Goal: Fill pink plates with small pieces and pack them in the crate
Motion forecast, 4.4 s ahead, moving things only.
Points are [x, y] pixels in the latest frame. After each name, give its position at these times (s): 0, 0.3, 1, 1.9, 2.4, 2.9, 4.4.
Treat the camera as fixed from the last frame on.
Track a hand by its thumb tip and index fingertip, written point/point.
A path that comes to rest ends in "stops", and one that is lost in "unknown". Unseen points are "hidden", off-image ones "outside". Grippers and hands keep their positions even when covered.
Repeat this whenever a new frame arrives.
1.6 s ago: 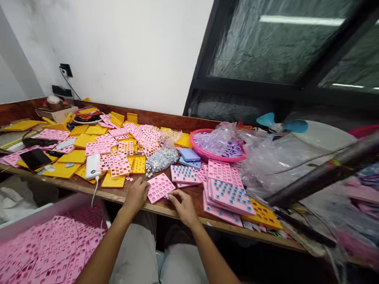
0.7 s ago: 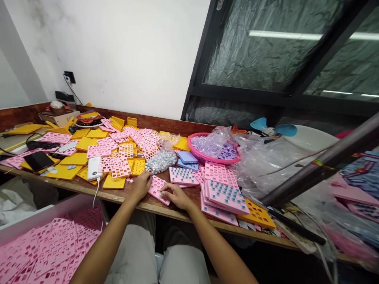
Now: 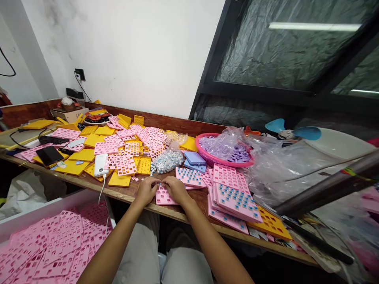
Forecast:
clear bag of small blue and white pieces: [168, 161] [168, 161] [168, 161] [166, 160] [165, 163] [165, 163] [159, 159]
left hand: [158, 184]/[162, 181] [158, 184]/[162, 182] [157, 183]/[160, 184] [160, 184]/[163, 185] [159, 186]/[161, 187] [158, 187]/[160, 188] [155, 153]/[154, 147]
right hand: [164, 183]/[161, 183] [164, 183]/[161, 184] [163, 192]/[159, 184] [175, 152]/[174, 152] [168, 155]/[173, 153] [173, 152]/[171, 151] [166, 151]/[166, 152]

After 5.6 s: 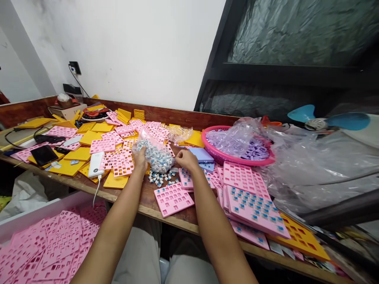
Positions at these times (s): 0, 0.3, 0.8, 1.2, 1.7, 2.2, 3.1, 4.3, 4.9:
clear bag of small blue and white pieces: [156, 155] [159, 159] [161, 159] [162, 162] [164, 165] [166, 163] [158, 162] stops
left hand: [146, 146]/[139, 143] [150, 147]/[148, 147] [155, 147]/[151, 146] unknown
right hand: [174, 159]/[176, 158] [174, 172]/[176, 169] [179, 158]/[176, 156] [275, 178]/[269, 172] [314, 221]/[304, 210] [241, 213]/[236, 208] [175, 162]/[175, 159] [172, 192]/[167, 189] [173, 192]/[170, 189]

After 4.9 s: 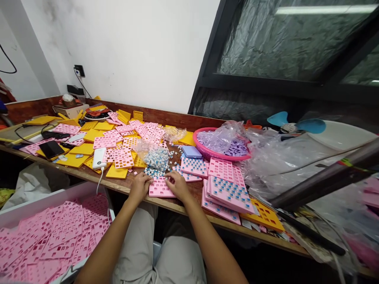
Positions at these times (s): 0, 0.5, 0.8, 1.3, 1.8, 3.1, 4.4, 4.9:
right hand: [167, 180]/[164, 177] [162, 178]/[162, 179] [161, 179]/[159, 177] [161, 179]/[162, 178] [160, 180]/[160, 182] [162, 174]/[160, 174] [167, 174]/[166, 174] [166, 173]/[165, 173]

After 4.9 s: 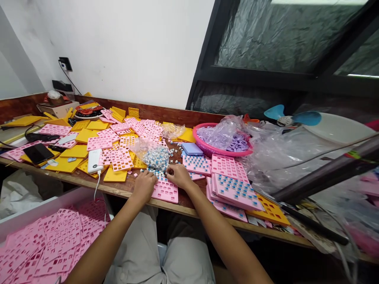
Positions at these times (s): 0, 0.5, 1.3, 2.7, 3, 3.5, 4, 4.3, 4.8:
left hand: [156, 181]/[156, 184] [143, 176]/[145, 176] [138, 176]/[140, 172] [159, 181]/[159, 180] [162, 182]/[160, 182] [163, 183]/[162, 183] [161, 185]/[162, 181] [146, 175]/[150, 173] [149, 175]/[150, 175]
right hand: [168, 174]/[167, 174] [173, 182]/[169, 180] [175, 183]/[169, 180] [172, 181]/[170, 181] [173, 180]/[170, 180] [173, 182]/[169, 181] [172, 180]/[169, 184] [173, 182]/[169, 179] [171, 175]/[167, 174]

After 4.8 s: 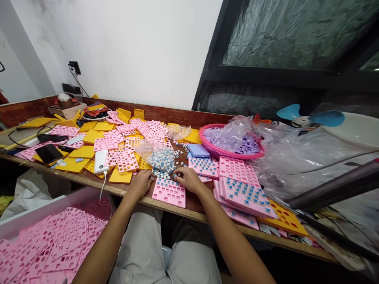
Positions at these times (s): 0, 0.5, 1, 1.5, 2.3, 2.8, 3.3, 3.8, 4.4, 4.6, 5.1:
left hand: [153, 177]/[155, 177] [161, 186]/[161, 184] [162, 190]/[161, 190] [162, 188]/[161, 189] [160, 185]/[160, 187] [161, 185]/[158, 186] [159, 187]/[158, 186] [161, 192]/[161, 182] [173, 200]/[171, 192] [172, 201]/[170, 192] [152, 181]/[154, 174]
right hand: [176, 177]/[172, 176] [183, 187]/[179, 184] [184, 185]/[180, 184] [184, 184]/[182, 184] [180, 179]/[175, 177] [173, 184]/[166, 184] [173, 184]/[168, 183] [173, 188]/[169, 183] [172, 186]/[173, 186] stops

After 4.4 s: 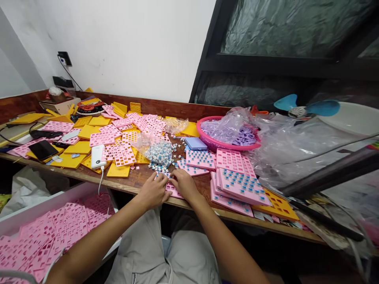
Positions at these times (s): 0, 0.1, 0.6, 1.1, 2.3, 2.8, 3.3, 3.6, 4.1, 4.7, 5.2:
left hand: [171, 192]/[169, 184] [170, 192]/[168, 184] [149, 173]/[152, 167] [153, 168]/[154, 168] [162, 181]/[160, 180] [160, 180]/[161, 181] [160, 180]/[162, 181] [160, 181]/[162, 182] [168, 191]/[164, 180] [177, 194]/[173, 180] [171, 177]/[170, 176]
right hand: [170, 178]/[170, 178] [170, 178]/[169, 178] [167, 176]/[168, 177] [166, 185]/[167, 184] [167, 185]/[168, 185] [169, 187]/[167, 182] [169, 185]/[165, 178] [170, 185]/[165, 178] [169, 169]/[168, 170] [176, 172]/[174, 172] [177, 173]/[175, 173]

